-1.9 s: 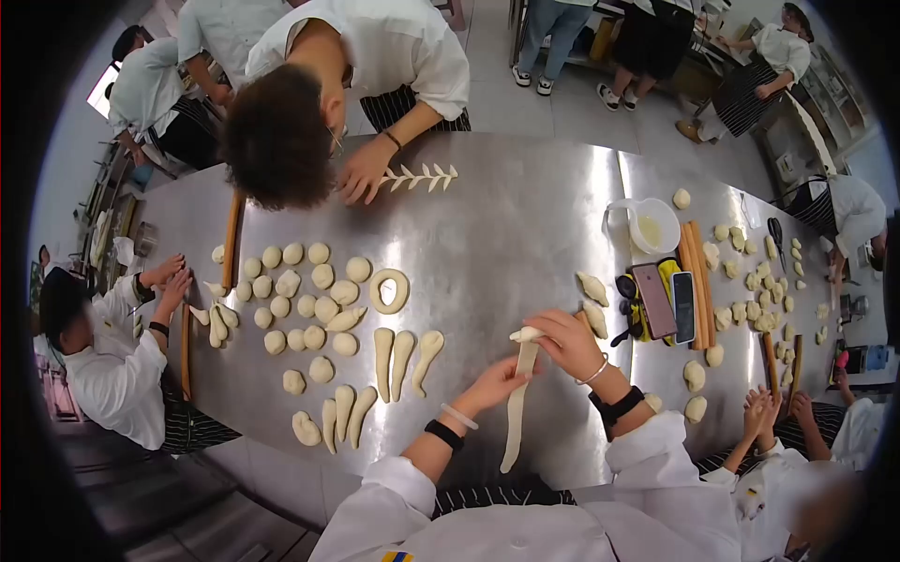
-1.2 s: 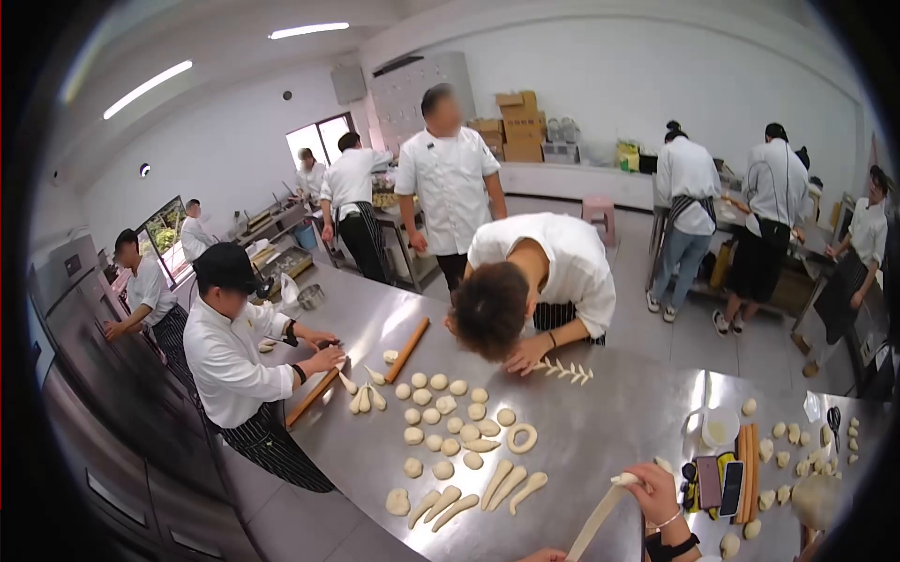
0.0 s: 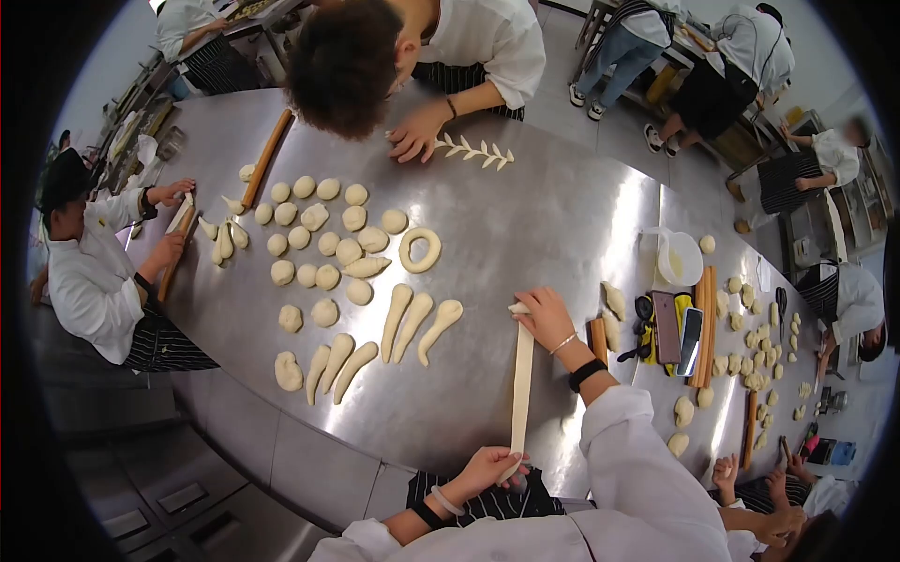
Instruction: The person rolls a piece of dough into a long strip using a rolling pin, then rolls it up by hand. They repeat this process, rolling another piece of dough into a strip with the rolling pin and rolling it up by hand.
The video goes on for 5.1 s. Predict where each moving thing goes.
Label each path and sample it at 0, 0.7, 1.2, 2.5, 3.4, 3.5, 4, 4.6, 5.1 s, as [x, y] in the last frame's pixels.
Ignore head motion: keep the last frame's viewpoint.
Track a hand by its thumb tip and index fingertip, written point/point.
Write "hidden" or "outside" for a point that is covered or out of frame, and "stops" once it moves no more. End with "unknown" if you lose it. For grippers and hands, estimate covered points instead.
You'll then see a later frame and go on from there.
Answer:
dough strip / croissant roll: [522, 379] [524, 381] [522, 386] [517, 398] [515, 407] [514, 409] [512, 414] [514, 415] [518, 401]
right hand: [521, 315]/[520, 296] [529, 319]/[523, 306] [526, 324]/[523, 313] [526, 345]/[524, 332] [527, 361]/[523, 347] [525, 366]/[521, 351] [525, 373]/[520, 360] [533, 380]/[535, 382] [514, 418]/[507, 421]

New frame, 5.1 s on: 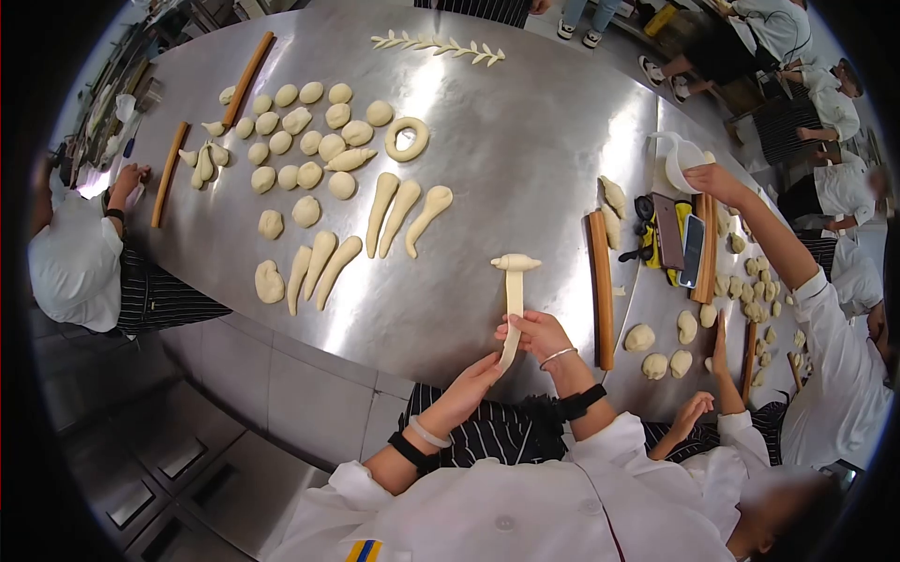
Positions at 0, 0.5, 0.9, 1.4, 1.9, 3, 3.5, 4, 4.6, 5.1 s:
dough strip / croissant roll: [515, 295] [517, 289] [514, 291] [511, 290] [512, 292] [511, 306] [509, 310] [506, 317] [507, 326] [506, 332]
left hand: [498, 365]/[509, 358] [516, 299]/[530, 302] [514, 301]/[525, 299] [512, 307]/[523, 307] [513, 310]/[526, 310] [512, 322]/[525, 323] [510, 328]/[521, 332] [505, 338]/[516, 342] [508, 343]/[517, 347] [510, 349]/[518, 350]
right hand: [511, 314]/[503, 319] [521, 321]/[510, 324] [533, 272]/[533, 251] [514, 271]/[511, 252] [518, 273]/[512, 254] [519, 294]/[512, 278] [519, 299]/[514, 283] [518, 308]/[510, 289] [517, 314]/[510, 297] [515, 325]/[510, 308]

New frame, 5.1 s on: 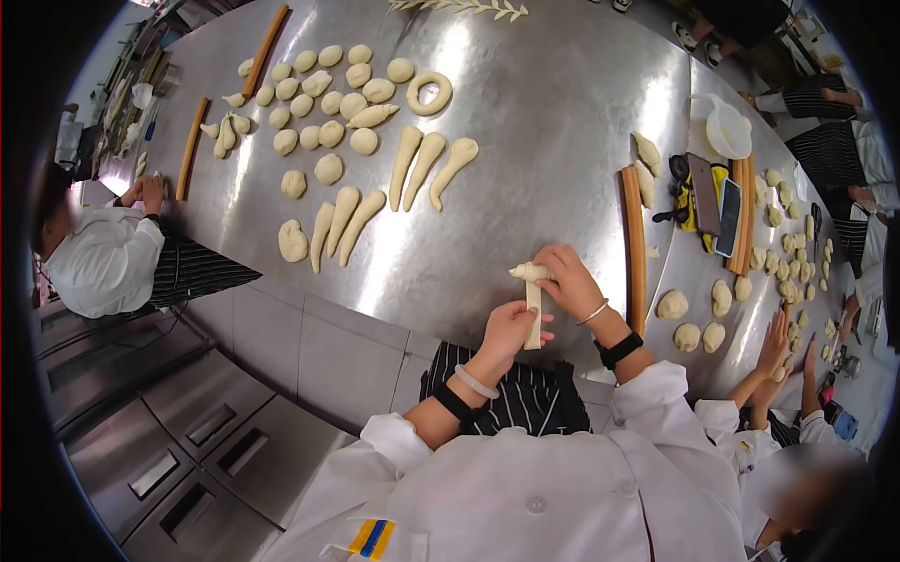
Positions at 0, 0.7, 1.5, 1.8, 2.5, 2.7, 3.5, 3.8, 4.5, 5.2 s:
dough strip / croissant roll: [533, 289] [530, 297] [528, 314] [528, 321] [523, 331] [522, 336] [520, 347] [519, 350] [515, 353] [516, 362]
left hand: [536, 307]/[545, 309] [532, 319]/[542, 324] [532, 334]/[541, 337] [532, 340]/[539, 345] [525, 353]/[532, 349] [524, 356]/[532, 352] [522, 362]/[532, 360] [520, 365]/[530, 365] [516, 379]/[523, 382] [516, 385]/[522, 389]
right hand: [542, 282]/[538, 264] [541, 284]/[537, 269] [536, 308]/[532, 290] [534, 318]/[532, 297] [535, 330]/[533, 313] [532, 338]/[530, 321] [529, 352]/[526, 331] [528, 356]/[525, 338] [530, 359]/[525, 343] [527, 370]/[525, 355]

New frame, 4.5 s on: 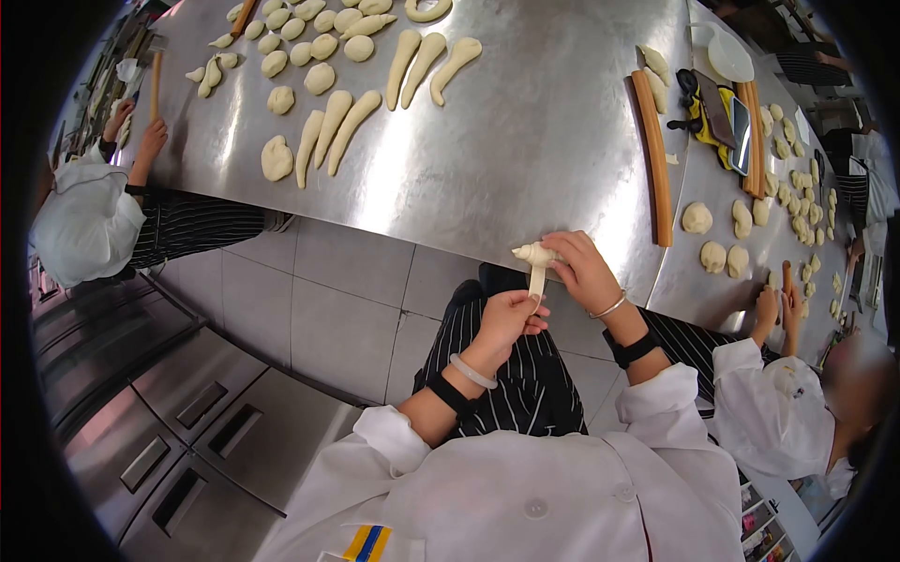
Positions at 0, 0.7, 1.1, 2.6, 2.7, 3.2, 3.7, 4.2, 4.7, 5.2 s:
dough strip / croissant roll: [536, 261] [537, 273] [536, 276] [533, 288] [536, 289] [527, 290] [528, 301] [539, 303] [543, 306] [531, 310]
left hand: [538, 295]/[545, 300] [539, 302]/[545, 310] [540, 301]/[546, 309] [528, 324]/[537, 328] [528, 328]/[536, 333] [530, 324]/[538, 329] [534, 326]/[544, 331] [536, 345]/[546, 350] [540, 338]/[549, 340] [534, 340]/[543, 338]
right hand: [554, 267]/[547, 245] [551, 282]/[548, 260] [550, 285]/[548, 263] [545, 287]/[528, 269] [549, 286]/[530, 269] [534, 304]/[527, 270] [550, 298]/[531, 279] [561, 289]/[535, 279] [550, 320]/[541, 286] [553, 320]/[539, 293]

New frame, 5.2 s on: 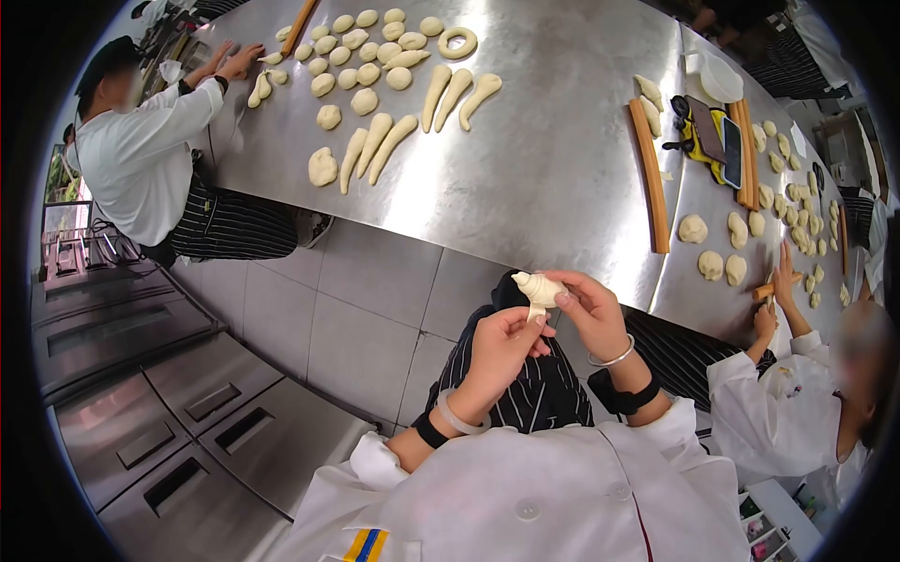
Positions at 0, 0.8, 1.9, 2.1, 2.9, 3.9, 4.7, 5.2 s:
dough strip / croissant roll: [539, 289] [540, 299] [541, 267] [546, 245] [635, 175] [600, 126] [625, 88] [617, 78]
left hand: [541, 315]/[550, 317] [542, 316]/[556, 318] [557, 289]/[567, 289] [560, 262]/[568, 258] [637, 189]/[637, 173] [597, 123]/[603, 134] [608, 75]/[609, 80] [613, 75]/[611, 75]
right hand: [557, 297]/[545, 275] [558, 312]/[556, 291] [576, 290]/[561, 268] [599, 276]/[596, 232] [645, 198]/[657, 156] [602, 148]/[615, 112] [620, 95]/[631, 85] [617, 89]/[629, 79]

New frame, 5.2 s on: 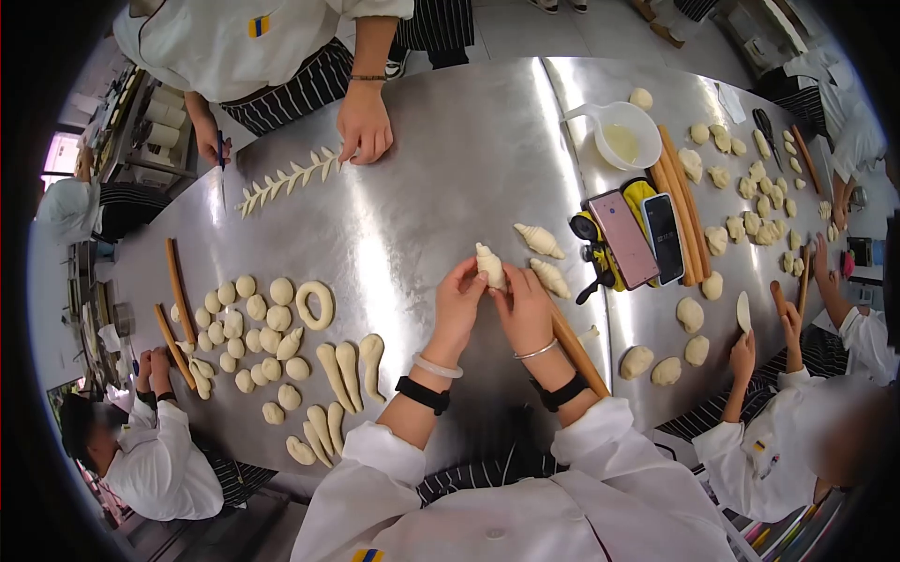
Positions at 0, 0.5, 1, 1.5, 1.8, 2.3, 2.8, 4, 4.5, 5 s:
teardrop-shaped dough piece: [370, 362] [370, 362] [370, 357] [418, 406] [457, 411] [457, 391] [450, 380] [443, 362] stops
wooden rolling pin: [575, 350] [558, 323] [559, 350] [561, 384] [554, 386] [553, 396] [559, 401] [464, 334] [444, 305] [473, 359]
left hand: [485, 272]/[483, 257] [478, 294]/[462, 274] [377, 375]/[363, 369] [421, 422]/[427, 418] [467, 440]/[455, 433] [449, 375]/[436, 363] [461, 326]/[430, 290] [417, 314]/[400, 276] [391, 289]/[378, 254] [448, 323]/[438, 287]
right hand: [496, 292]/[505, 266] [556, 330]/[569, 307] [559, 382]/[570, 363] [557, 411]/[570, 396] [552, 423]/[564, 409] [550, 423]/[563, 407] [554, 425]/[564, 404] [504, 357]/[513, 311] [497, 345]/[494, 325] [491, 398]/[502, 362]

